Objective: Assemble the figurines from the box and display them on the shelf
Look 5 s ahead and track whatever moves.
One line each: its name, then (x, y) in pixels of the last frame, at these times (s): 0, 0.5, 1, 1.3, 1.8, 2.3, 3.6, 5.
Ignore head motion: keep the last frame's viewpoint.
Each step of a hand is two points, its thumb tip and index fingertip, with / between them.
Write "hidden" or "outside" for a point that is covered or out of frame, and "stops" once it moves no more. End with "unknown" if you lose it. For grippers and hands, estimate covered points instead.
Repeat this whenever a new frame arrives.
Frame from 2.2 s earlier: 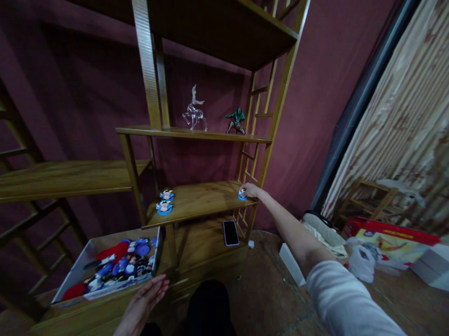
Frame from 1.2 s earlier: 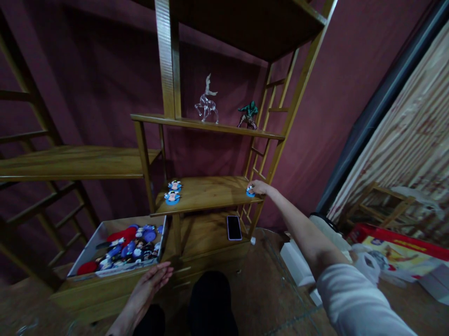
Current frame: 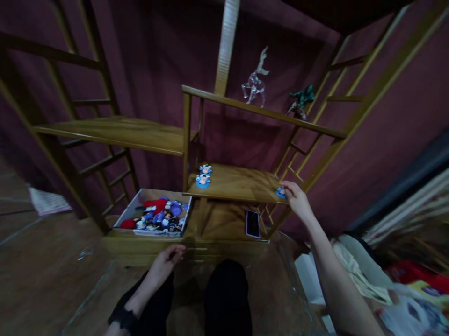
small purple and white figurine: hidden (176, 211) (176, 211) (165, 218) (161, 215) (156, 213) (167, 208) (175, 206)
left hand: (186, 253)/(186, 251) (153, 231)/(154, 225) (139, 211)/(138, 204) (127, 210)/(123, 205) (134, 203)/(132, 199) unknown
right hand: (286, 191)/(281, 186) (201, 233)/(198, 236) (175, 214)/(170, 215) (161, 218)/(158, 211) (159, 217)/(156, 216) (156, 207)/(151, 206) (168, 205)/(169, 202) (170, 203)/(172, 199)

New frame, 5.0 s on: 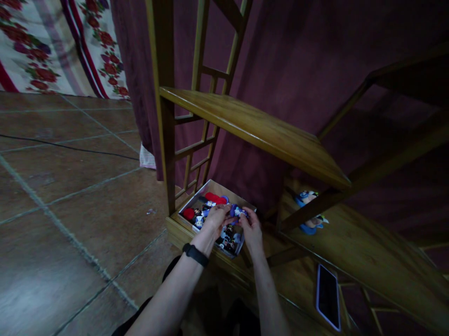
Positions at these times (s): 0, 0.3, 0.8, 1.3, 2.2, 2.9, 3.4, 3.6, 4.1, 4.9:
left hand: (234, 208)/(233, 208) (235, 210)/(234, 210) (237, 210)/(235, 211) (238, 213)/(236, 211) (236, 215)/(233, 214) (235, 214)/(234, 211) (234, 216)/(233, 214) (235, 214)/(234, 211) (235, 214)/(233, 212) (237, 218)/(235, 213)
right hand: (242, 215)/(242, 209) (240, 217)/(241, 210) (241, 217)/(242, 211) (240, 218)/(241, 211) (239, 220)/(236, 212) (239, 216)/(237, 212) (238, 217)/(234, 218) (241, 215)/(237, 214) (244, 216)/(240, 214) (241, 217)/(241, 210)

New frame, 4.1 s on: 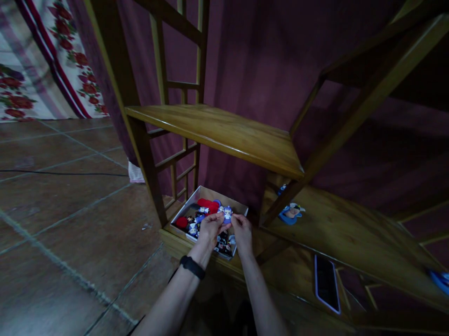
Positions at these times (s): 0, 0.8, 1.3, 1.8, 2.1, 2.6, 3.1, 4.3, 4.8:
left hand: (225, 217)/(224, 215) (227, 220)/(225, 215) (227, 214)/(224, 207) (228, 215)/(225, 211) (226, 214)/(224, 215) (230, 222)/(228, 216) (233, 224)/(229, 218) (238, 228)/(236, 221) (234, 220)/(232, 216)

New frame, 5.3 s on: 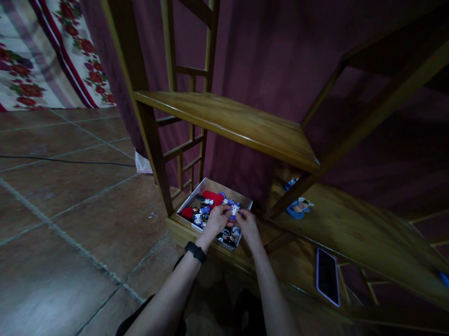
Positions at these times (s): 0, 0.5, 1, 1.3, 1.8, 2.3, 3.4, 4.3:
right hand: (236, 213)/(234, 213) (237, 214)/(234, 216) (236, 214)/(234, 215) (237, 213)/(234, 214) (234, 212)/(234, 212) (235, 212)/(233, 208) (237, 211)/(237, 204) (237, 212)/(234, 207)

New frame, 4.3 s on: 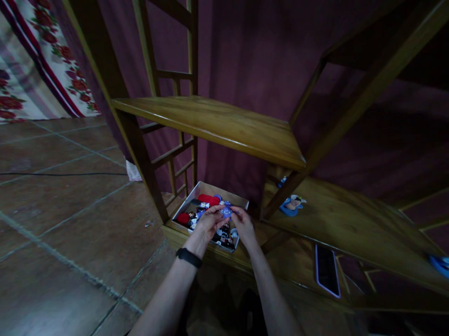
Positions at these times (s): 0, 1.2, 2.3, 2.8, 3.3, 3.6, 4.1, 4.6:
left hand: (224, 215)/(224, 207) (230, 215)/(228, 210) (233, 220)/(233, 210) (231, 218)/(228, 208) (230, 212)/(226, 211) stops

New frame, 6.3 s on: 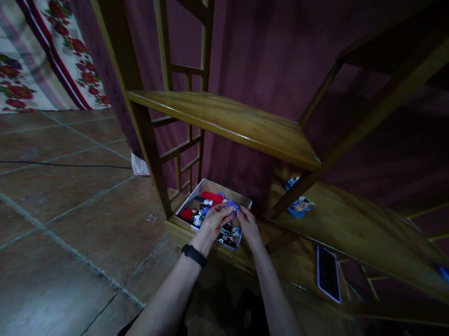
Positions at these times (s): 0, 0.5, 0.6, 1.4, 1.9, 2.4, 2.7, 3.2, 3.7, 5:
small purple and white figurine: (233, 206) (232, 205) (232, 205) (232, 207) (232, 206) (232, 210) (236, 208) (230, 213) (233, 216) (241, 302)
left hand: (234, 208)/(232, 204) (236, 211)/(229, 201) (237, 212)/(230, 201) (236, 211)/(231, 202) (233, 206)/(230, 203) (232, 205)/(232, 209) (236, 208)/(235, 210) (235, 219)/(231, 213) (235, 223)/(232, 220) (245, 325)/(241, 306)
right hand: (237, 210)/(234, 204) (238, 210)/(237, 203) (239, 209)/(238, 204) (240, 210)/(239, 205) (240, 211)/(238, 204) (237, 210)/(236, 208) (239, 210)/(237, 207) (235, 217)/(235, 212) (237, 222)/(237, 216) (249, 316)/(244, 301)

